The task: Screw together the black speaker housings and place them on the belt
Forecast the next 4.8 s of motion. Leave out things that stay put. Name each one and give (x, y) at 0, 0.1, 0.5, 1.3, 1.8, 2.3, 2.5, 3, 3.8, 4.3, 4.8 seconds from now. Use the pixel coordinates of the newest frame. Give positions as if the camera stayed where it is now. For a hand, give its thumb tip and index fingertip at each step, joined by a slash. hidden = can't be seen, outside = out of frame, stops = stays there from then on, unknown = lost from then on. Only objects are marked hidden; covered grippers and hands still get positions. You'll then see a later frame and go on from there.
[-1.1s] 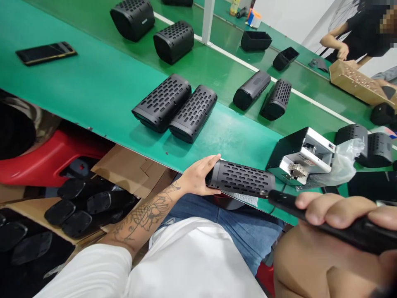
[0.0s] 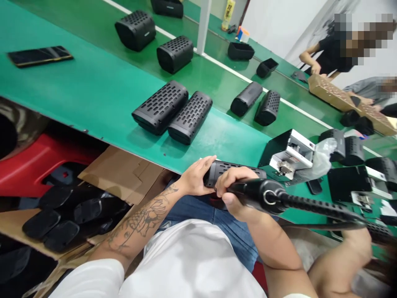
black electric screwdriver: (257, 195) (279, 202) (349, 166) (340, 197) (327, 193) (326, 195) (324, 193) (321, 196) (349, 180) (315, 196) (301, 195)
black perforated speaker housing: (234, 175) (235, 178) (238, 186) (234, 172) (235, 173) (235, 172) (235, 173) (235, 172) (240, 176) stops
left hand: (218, 189)/(216, 158) (220, 193)/(213, 164) (227, 227)/(237, 223) (240, 188)/(245, 160) (241, 189)/(246, 160) (242, 187)/(246, 161) (241, 187)/(246, 161) (242, 187)/(247, 161) (222, 180)/(225, 153) (217, 189)/(219, 157) (219, 189)/(219, 158)
right hand: (223, 199)/(226, 191) (256, 210)/(250, 195) (346, 152)/(341, 157) (339, 198)/(327, 187) (306, 189)/(301, 185) (301, 194)/(299, 188) (302, 193)/(297, 186) (300, 195)/(298, 192) (349, 169)/(346, 176) (289, 193)/(283, 187) (272, 194)/(273, 190)

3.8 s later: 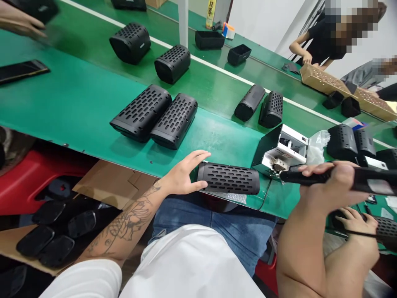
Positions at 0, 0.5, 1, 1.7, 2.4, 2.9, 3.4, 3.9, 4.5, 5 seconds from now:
black electric screwdriver: (338, 178) (293, 203) (281, 201) (329, 160) (332, 165) (333, 187) (254, 192) (233, 205) (249, 206) (279, 199)
black perforated speaker housing: (228, 179) (226, 181) (226, 180) (227, 181) (225, 181) (226, 179) (220, 179) (219, 180) (224, 178) (238, 78)
left hand: (209, 185)/(211, 156) (208, 193)/(207, 161) (210, 194)/(207, 161) (209, 194)/(206, 162) (209, 193)/(207, 162) (209, 196)/(206, 162) (210, 195)/(209, 161) (210, 197)/(210, 162) (208, 199)/(205, 166) (234, 88)/(220, 100)
right hand: (337, 166)/(336, 172) (266, 200)/(262, 194) (251, 201)/(253, 196) (325, 149)/(330, 152) (329, 155)/(335, 157) (335, 177)/(332, 179) (219, 189)/(222, 185) (199, 203)/(203, 200) (208, 225)/(200, 211) unknown

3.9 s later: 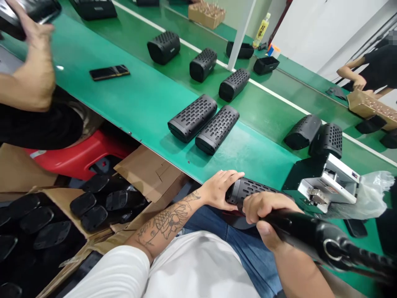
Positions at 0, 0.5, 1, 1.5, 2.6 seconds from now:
black electric screwdriver: (298, 232) (310, 237) (341, 239) (369, 241) outside
black perforated speaker housing: (256, 195) (266, 195) (284, 105) hidden (299, 117)
black perforated speaker housing: (218, 129) (218, 129) (218, 129) (218, 129) (259, 195)
left hand: (238, 209)/(243, 174) (235, 210)/(237, 177) (283, 108)/(262, 116) unknown
right hand: (253, 217)/(260, 216) (256, 242)/(261, 227) unknown

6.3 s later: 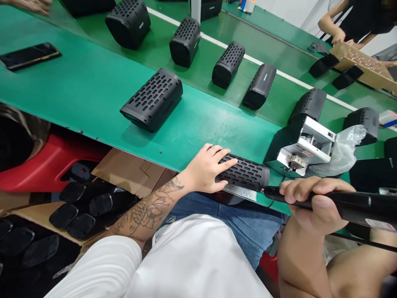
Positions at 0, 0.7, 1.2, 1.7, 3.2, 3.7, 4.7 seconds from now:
black electric screwdriver: (335, 204) (321, 213) (326, 214) (354, 209) (328, 227) (311, 219) (340, 203)
left hand: (225, 178)/(234, 161) (226, 179)/(236, 161) (225, 180)/(236, 160) (224, 186)/(232, 163) (219, 190)/(220, 158) stops
right hand: (311, 200)/(315, 198) (300, 215)/(306, 208) (302, 215)/(305, 209) (346, 209)/(336, 195) (380, 276)/(326, 219) (300, 227)/(287, 206) (335, 213)/(319, 197)

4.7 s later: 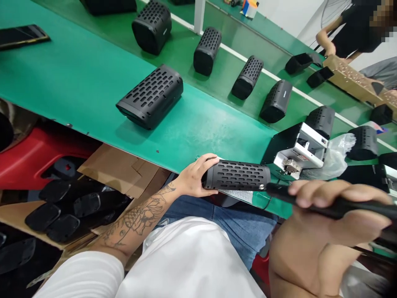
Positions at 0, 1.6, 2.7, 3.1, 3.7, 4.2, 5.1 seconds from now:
black electric screwdriver: (338, 206) hidden (240, 198) (245, 210) (396, 181) (355, 175) (343, 210)
left hand: (217, 192)/(219, 160) (219, 192)/(220, 160) (222, 193)/(226, 161) (222, 191)/(226, 159) (223, 223)/(227, 209) (231, 195)/(249, 164) (230, 184)/(245, 160)

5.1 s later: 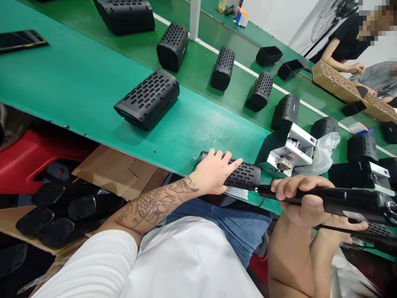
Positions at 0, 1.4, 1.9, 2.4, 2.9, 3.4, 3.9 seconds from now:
black electric screwdriver: (326, 200) (341, 168) (309, 213) (293, 212) (292, 212) (289, 198) (291, 206)
left hand: (226, 183)/(240, 160) (223, 188)/(232, 159) stops
right hand: (333, 208)/(301, 193) (329, 152)/(327, 161) (314, 227)/(297, 207) (289, 218)/(288, 207) (267, 203)/(273, 202) (269, 193)/(272, 191) (252, 207)/(262, 203)

